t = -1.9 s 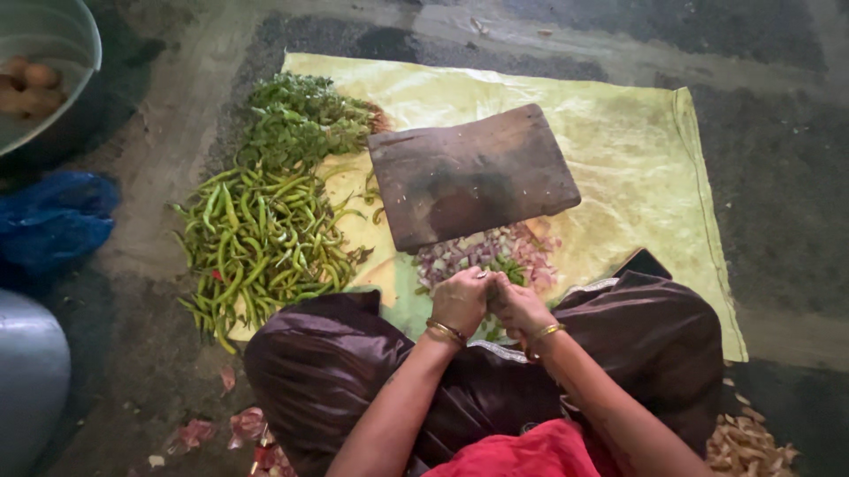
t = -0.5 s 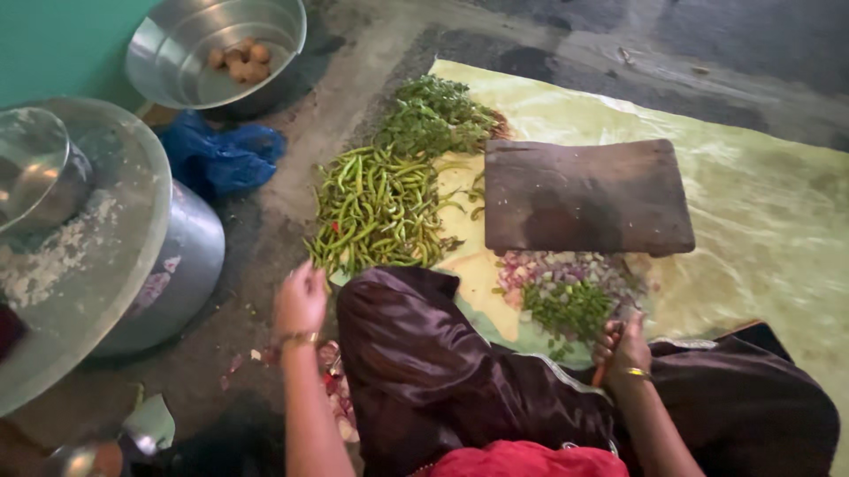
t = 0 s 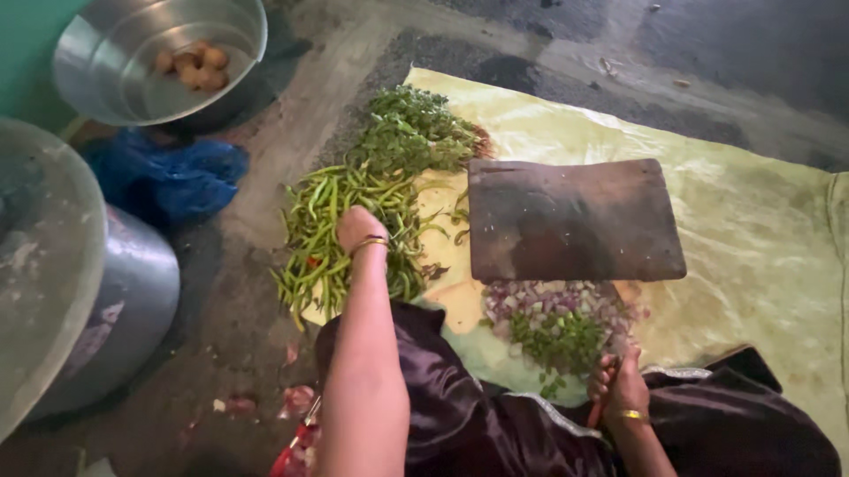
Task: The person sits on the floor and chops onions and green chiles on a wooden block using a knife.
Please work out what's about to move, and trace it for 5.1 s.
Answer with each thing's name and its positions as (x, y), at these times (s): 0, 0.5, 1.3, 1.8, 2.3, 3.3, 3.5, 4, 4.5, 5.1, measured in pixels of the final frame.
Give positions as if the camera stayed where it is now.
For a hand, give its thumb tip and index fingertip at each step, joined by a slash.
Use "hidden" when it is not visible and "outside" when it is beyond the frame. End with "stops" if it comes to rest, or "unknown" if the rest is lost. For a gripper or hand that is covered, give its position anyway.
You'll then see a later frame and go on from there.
knife with orange handle: (604, 387) (598, 385) (597, 381) (599, 379) (601, 381) (610, 377) (612, 381) (614, 376) (618, 374) (613, 379)
small bunch of green chiles: hidden (332, 185) (346, 200) (359, 224) (373, 200) (377, 211) (388, 218) (410, 228) (423, 231) (435, 256)
left hand: (364, 215)/(364, 219) (345, 184)/(336, 185) (358, 196)/(353, 198) (377, 240)/(369, 225) (382, 200)/(371, 197) (390, 212)/(389, 212) (394, 222)/(396, 212) (424, 223)/(425, 228) (430, 224)/(428, 230) (453, 257)/(449, 253)

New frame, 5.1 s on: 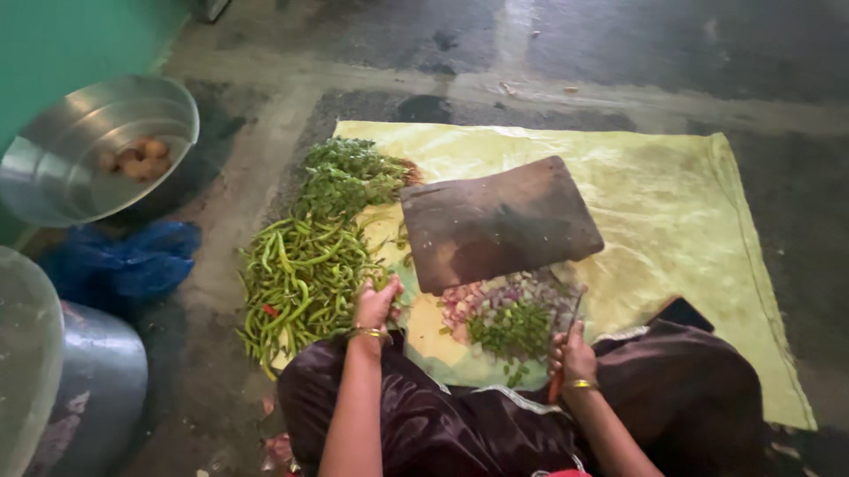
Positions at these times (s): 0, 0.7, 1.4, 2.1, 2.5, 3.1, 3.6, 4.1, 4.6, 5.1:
knife with orange handle: (562, 352) (511, 323) (541, 312) (536, 331) (535, 322) (533, 349) (552, 339) (556, 342) (547, 349) (546, 325)
small bunch of green chiles: (379, 281) (496, 321) (514, 323) (518, 327) (522, 324) (516, 315) (533, 323) (530, 318) (528, 323) (519, 310)
left hand: (396, 277)/(391, 275) (497, 341)/(501, 335) (499, 339)/(504, 324) (503, 332)/(516, 315) (504, 327)/(517, 309) (505, 322)/(507, 303) (518, 335)/(522, 320) (504, 325)/(514, 310) (518, 333)/(526, 321) (519, 316)/(522, 299)
right hand: (579, 324)/(559, 341) (485, 324)/(491, 329) (515, 317)/(523, 317) (530, 320)/(522, 344) (532, 317)/(529, 340) (521, 319)/(523, 344) (544, 317)/(538, 342) (543, 320)/(537, 348) (536, 319)/(526, 343) (532, 309)/(534, 328)

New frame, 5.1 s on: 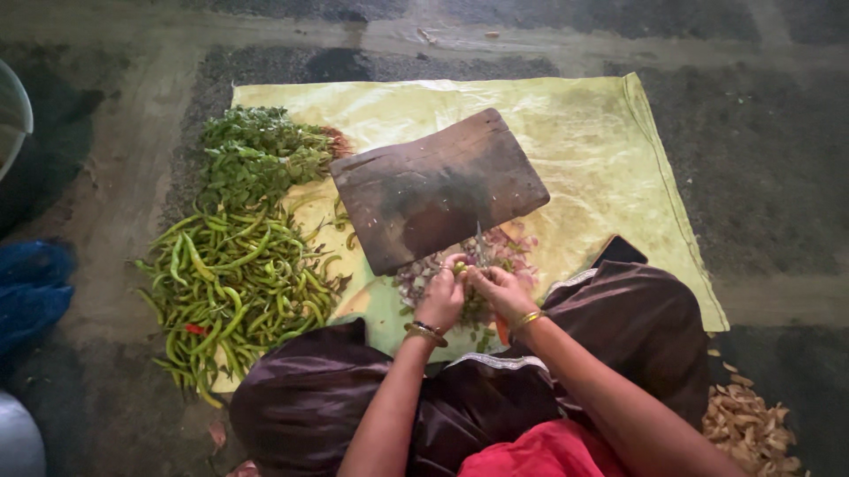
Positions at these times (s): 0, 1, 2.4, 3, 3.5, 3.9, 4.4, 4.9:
knife with orange handle: (488, 280) (524, 291) (479, 286) (489, 323) (489, 335) (484, 328) (474, 321) (471, 315)
small bunch of green chiles: (460, 269) (471, 276) (455, 277) (174, 359) (318, 302) (457, 298) (445, 301) (442, 300)
left hand: (461, 276)/(461, 257) (473, 279)/(468, 259) (464, 280)/(451, 267) (191, 361)/(174, 354) (313, 319)/(310, 303) (463, 297)/(463, 299) (449, 297)/(449, 297) (456, 296)/(456, 297)
right hand: (473, 266)/(476, 285) (503, 270)/(503, 273) (470, 279)/(465, 293) (488, 275)/(483, 306) (489, 287)/(482, 315) (488, 293)/(477, 315) (469, 299)/(467, 319) (460, 289)/(455, 309)

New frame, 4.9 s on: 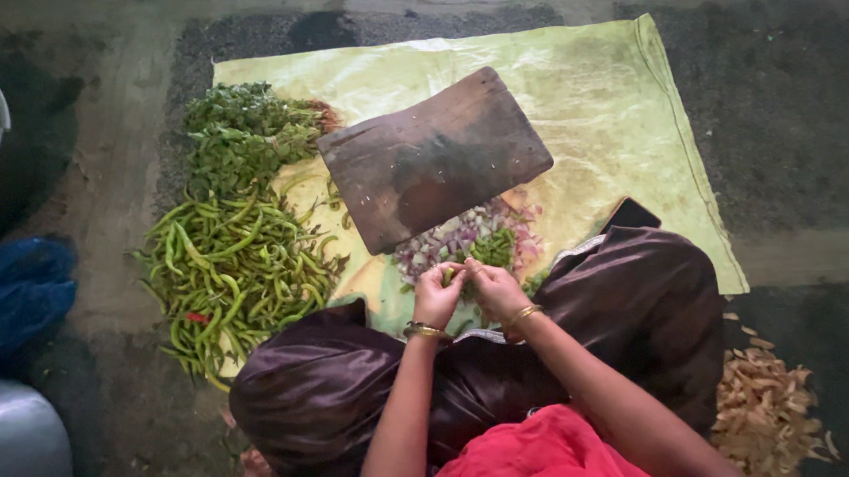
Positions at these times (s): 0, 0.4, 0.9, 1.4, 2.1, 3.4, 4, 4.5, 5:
knife with orange handle: (483, 289) (482, 287) (470, 272) (505, 212) (477, 282) (463, 257) (453, 261) (454, 264) (476, 265)
left hand: (467, 269)/(468, 270) (457, 265)/(460, 263) (405, 253)/(406, 252) unknown
right hand: (471, 262)/(466, 283) (473, 261)/(477, 286) (462, 262)/(472, 291) (486, 225)/(505, 198) (464, 274)/(470, 290) (449, 251)/(459, 276) (443, 249)/(445, 275) (437, 259)/(446, 280) (463, 238)/(469, 267)

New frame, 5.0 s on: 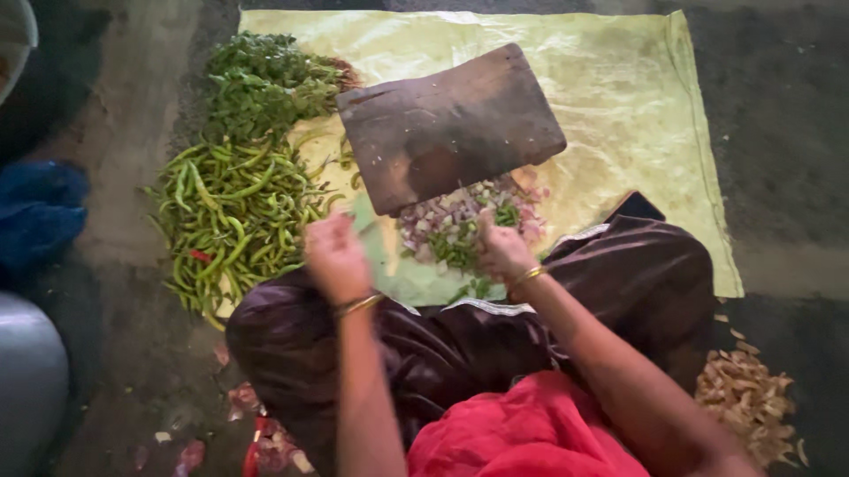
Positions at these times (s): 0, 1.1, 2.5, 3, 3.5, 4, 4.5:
knife with orange handle: (491, 242) (502, 289) (503, 284) (497, 266) (491, 287) (500, 269) (551, 272)
left hand: (341, 221)/(342, 222) (430, 294)/(432, 293) (492, 274)/(496, 268) (484, 262)/(486, 256) (485, 267)/(483, 264) (451, 253)/(454, 222) (482, 322)/(488, 315)
right hand: (481, 215)/(484, 244) (509, 268)/(485, 289) (497, 260)/(492, 280) (494, 258)/(491, 278) (489, 258)/(488, 282) (490, 235)/(486, 244) (539, 265)/(547, 247)

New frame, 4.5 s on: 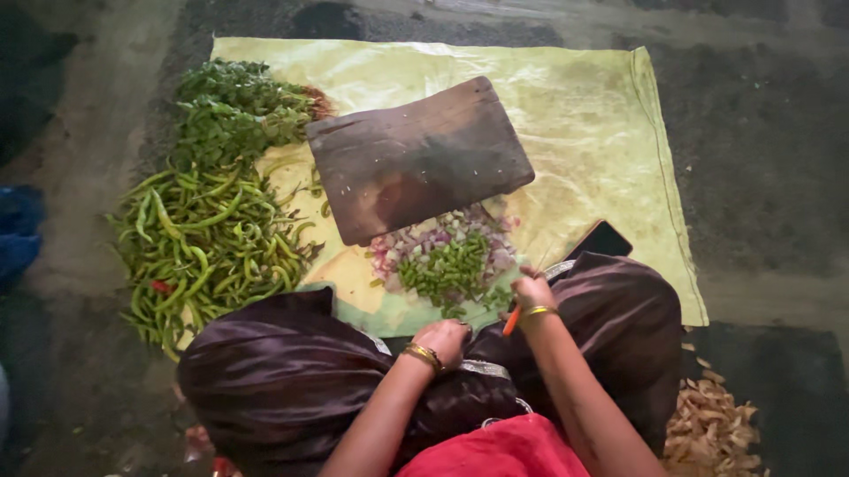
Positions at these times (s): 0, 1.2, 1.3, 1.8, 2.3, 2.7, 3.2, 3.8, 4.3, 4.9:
knife with orange handle: (525, 294) hidden hidden hidden (559, 228) (548, 246) (543, 247) (540, 250) (542, 249) (505, 267)
few long green chiles: hidden hidden hidden hidden hidden hidden (129, 301) (105, 314) (147, 337) (349, 240)
left hand: (456, 347)/(462, 340) (452, 353)/(462, 343) (453, 349)/(466, 338) (457, 344)/(470, 326) (336, 272)/(335, 258) (200, 288)/(189, 277) (149, 288)/(141, 292) (126, 300)/(128, 313) (166, 320)/(150, 332) (323, 241)/(331, 238)
right hand: (513, 287)/(521, 269) (489, 319)/(482, 326) (495, 311)/(485, 319) (503, 313)/(503, 322) (536, 239)/(526, 235) (534, 240)/(531, 239) (529, 241)/(527, 242) (526, 243)/(524, 246) (527, 242)/(526, 246) (488, 253)/(487, 255)

